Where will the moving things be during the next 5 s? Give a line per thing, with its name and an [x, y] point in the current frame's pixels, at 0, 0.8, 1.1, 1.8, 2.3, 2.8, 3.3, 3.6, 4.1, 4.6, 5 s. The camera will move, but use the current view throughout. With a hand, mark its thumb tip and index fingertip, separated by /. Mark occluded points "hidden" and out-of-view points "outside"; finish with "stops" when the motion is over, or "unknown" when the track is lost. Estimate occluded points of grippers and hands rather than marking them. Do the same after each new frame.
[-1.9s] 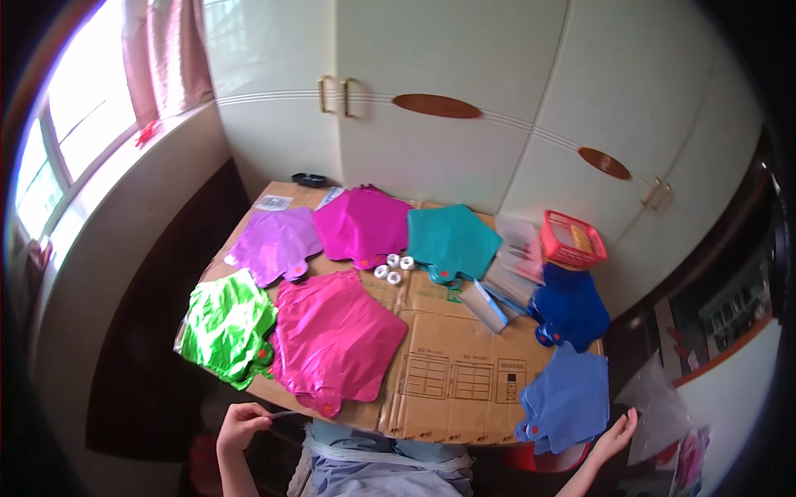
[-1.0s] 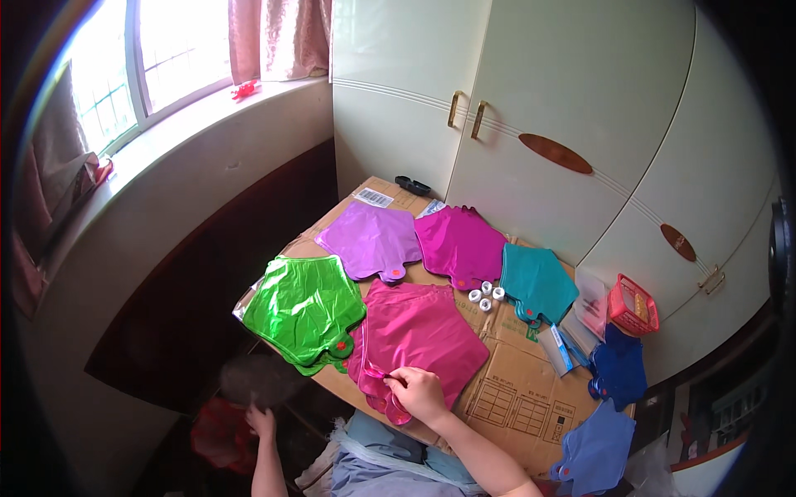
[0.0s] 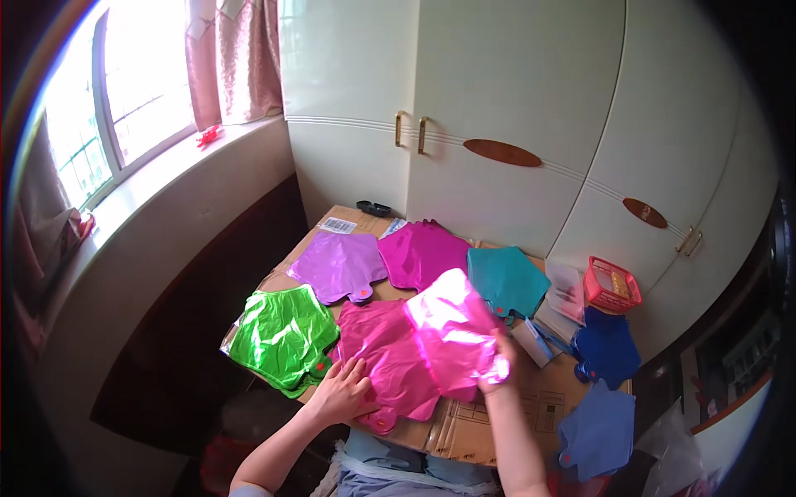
pink star foil balloon: [455, 328] [503, 391] [491, 407] stops
light blue star foil balloon: [598, 427] [598, 427] [598, 427] [605, 430] [623, 439] [687, 349] [616, 338] [611, 337] [629, 307] [650, 267] [507, 273]
dark blue star foil balloon: [607, 345] [607, 345] [607, 345] [607, 345] [607, 345] [607, 345] [607, 345] [595, 346] [629, 340] [626, 238] [552, 251]
left hand: [376, 406]/[362, 382] [458, 412]/[473, 395] [470, 403]/[483, 384] [534, 356]/[540, 351] [552, 433]/[564, 427] [554, 436]/[565, 428] [561, 391]/[569, 384] [573, 360]/[584, 344] [573, 363]/[580, 359] [569, 353]/[579, 338] [459, 294]/[461, 286]
right hand: [496, 327]/[482, 313] [474, 441]/[486, 419] [561, 437]/[572, 432] [573, 431]/[576, 435] [645, 451]/[643, 447] [656, 351]/[657, 348] [581, 357]/[584, 358] [584, 352]/[587, 351] [639, 353]/[639, 355] [605, 266]/[604, 260] [483, 296]/[485, 297]

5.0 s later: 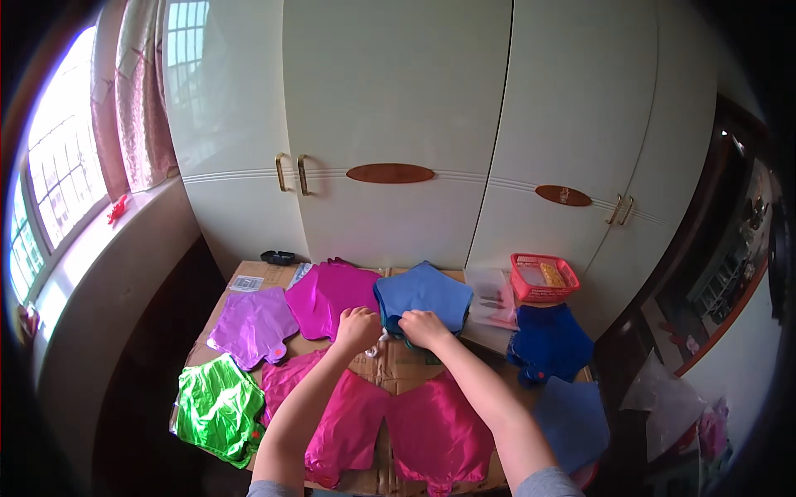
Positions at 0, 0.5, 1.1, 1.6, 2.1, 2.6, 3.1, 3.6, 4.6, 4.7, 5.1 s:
light blue star foil balloon: [423, 296] [423, 293] [397, 282] [371, 272] [334, 296] [334, 292] [339, 291] [356, 282] [256, 305] [252, 317] [252, 318]
dark blue star foil balloon: [457, 274] [374, 297] hidden hidden [268, 306] hidden hidden hidden [200, 303] [192, 333] [196, 310]
teal star foil balloon: [421, 317] [415, 334] [484, 257] [428, 277] [372, 296] [322, 312] [323, 308] [314, 283] hidden hidden hidden
magenta star foil balloon: [331, 297] [331, 297] [331, 297] [331, 297] [331, 297] [318, 324] [328, 331] [335, 313] [284, 338] [279, 340] [258, 350]
left hand: [377, 329]/[377, 321] [387, 329]/[391, 316] [396, 332]/[396, 327] [308, 322]/[311, 314] [303, 336]/[304, 327] [311, 334]/[312, 328] [316, 332]/[323, 321] [325, 331]/[315, 321] [238, 351]/[235, 343] [237, 354]/[234, 347] [234, 356]/[229, 347]
right hand: [404, 326]/[406, 326] [403, 319]/[407, 318] [505, 255]/[505, 255] [342, 296]/[346, 300] [323, 331]/[325, 329] [324, 326]/[331, 320] [325, 323]/[332, 319] [340, 302]/[346, 303] [261, 348]/[264, 347] [262, 361]/[266, 359] [262, 352]/[263, 346]

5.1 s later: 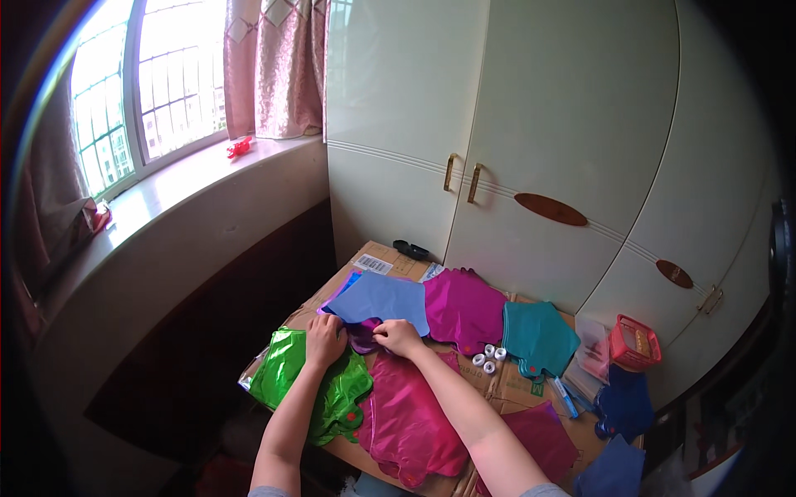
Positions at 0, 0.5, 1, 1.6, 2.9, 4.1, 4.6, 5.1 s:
light blue star foil balloon: [379, 302] [421, 288] [383, 320] [325, 368] [324, 363] [544, 445] [522, 455] [517, 451]
dark blue star foil balloon: [351, 282] hidden hidden [274, 377] [270, 383] hidden hidden hidden
magenta star foil balloon: [364, 332] hidden hidden hidden [309, 396] hidden hidden hidden
lavender star foil balloon: [370, 298] [374, 291] [390, 260] hidden hidden hidden hidden hidden
green star foil balloon: [313, 385] [313, 385] [313, 385] [313, 385] [297, 408] hidden hidden hidden
left hand: [342, 331]/[340, 321] [357, 337]/[352, 325] [343, 328]/[335, 314] [306, 338]/[310, 318] [289, 409]/[272, 401] [495, 479]/[501, 472] [485, 480]/[488, 474] [471, 481]/[467, 488]
right hand: [374, 336]/[375, 331] [407, 302]/[409, 302] [392, 317]/[385, 314] [333, 426]/[338, 426] [326, 406]/[323, 399] outside [547, 471]/[569, 454] [552, 449]/[564, 434]

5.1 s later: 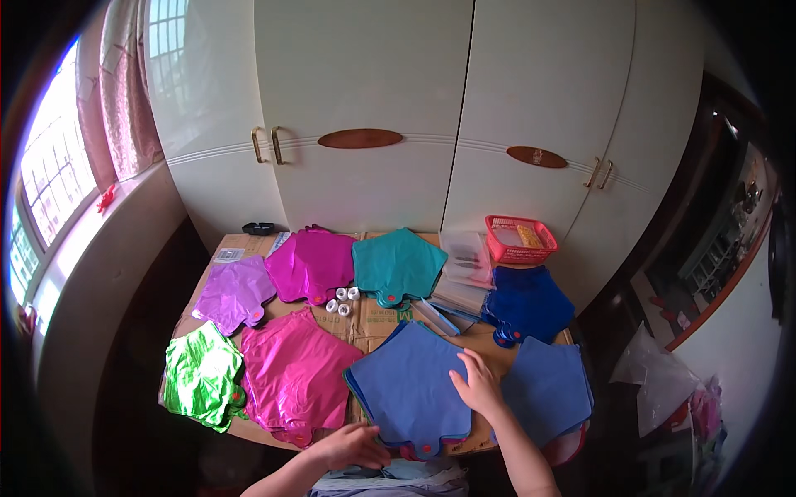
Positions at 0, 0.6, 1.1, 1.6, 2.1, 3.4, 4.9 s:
light blue star foil balloon: [412, 385] [403, 404] [421, 428] [410, 423] [410, 421] [413, 416] [409, 393]
left hand: [375, 429]/[382, 438] [410, 459]/[419, 463] [406, 480]/[408, 487] [395, 472]/[407, 475] [392, 464]/[401, 466] [407, 465]/[416, 469] [410, 447]/[412, 453]
right hand: [452, 374]/[460, 354] [443, 394]/[453, 372] [432, 373]/[444, 347] [423, 358]/[424, 347] [412, 350]/[424, 355] [417, 350]/[420, 351] [411, 326]/[417, 325]

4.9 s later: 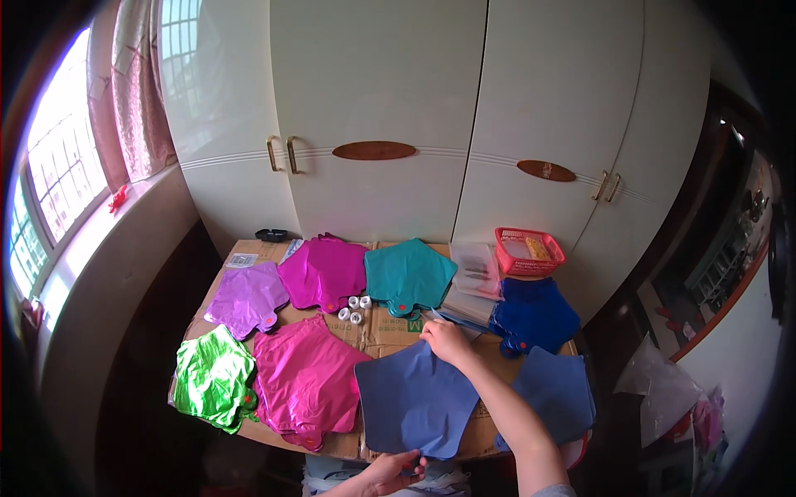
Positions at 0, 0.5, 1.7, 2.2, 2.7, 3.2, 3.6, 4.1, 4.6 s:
light blue star foil balloon: [417, 400] [410, 384] [413, 387] [413, 388] [418, 390] stops
left hand: [416, 452]/[418, 458] [415, 429]/[418, 436] [381, 389]/[365, 374] [376, 374]/[361, 368] [389, 393]/[379, 381] [382, 405]/[373, 389] [380, 414]/[374, 398] [402, 385]/[397, 375] [401, 385]/[396, 379]
right hand: [420, 336]/[426, 335] [411, 341]/[414, 327] [408, 370]/[404, 348] [407, 371]/[399, 351] [402, 382]/[400, 352] [401, 384]/[399, 353] [395, 386]/[397, 351] [399, 383]/[398, 353] [405, 374]/[401, 354]

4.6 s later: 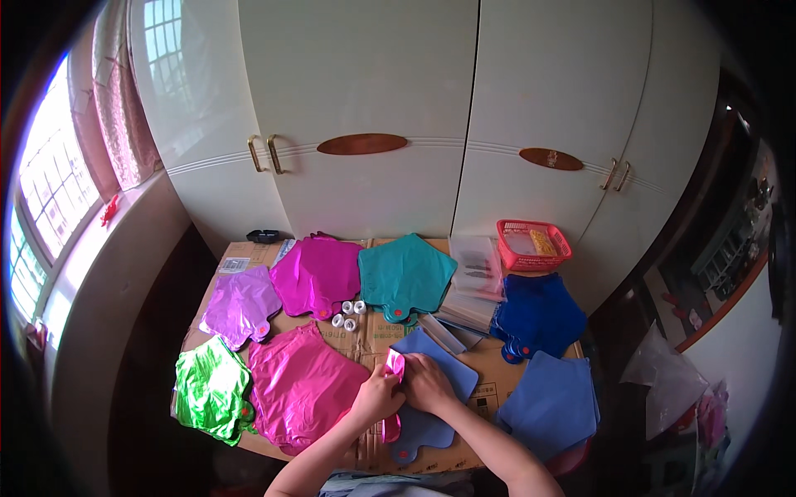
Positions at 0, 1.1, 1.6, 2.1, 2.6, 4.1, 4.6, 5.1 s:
pink star foil balloon: [396, 368] [398, 396] [400, 396] [403, 384] [403, 387] [403, 393] [405, 404] [406, 405]
light blue star foil balloon: [422, 398] [427, 402] [427, 402] [435, 384] [434, 385] [434, 390] [433, 397] [435, 398]
left hand: [399, 394]/[394, 387] [391, 407]/[397, 360] [393, 411]/[400, 361] [393, 410]/[400, 362] [392, 361]/[398, 340] [393, 427]/[399, 367] [400, 442]/[421, 384] [404, 443]/[420, 384]
right hand: [404, 381]/[399, 360] [416, 370]/[419, 369] [417, 371]/[419, 367] [399, 414]/[403, 392] [393, 428]/[403, 395] [398, 447]/[405, 399] [449, 379]/[464, 359] [452, 380]/[458, 371]

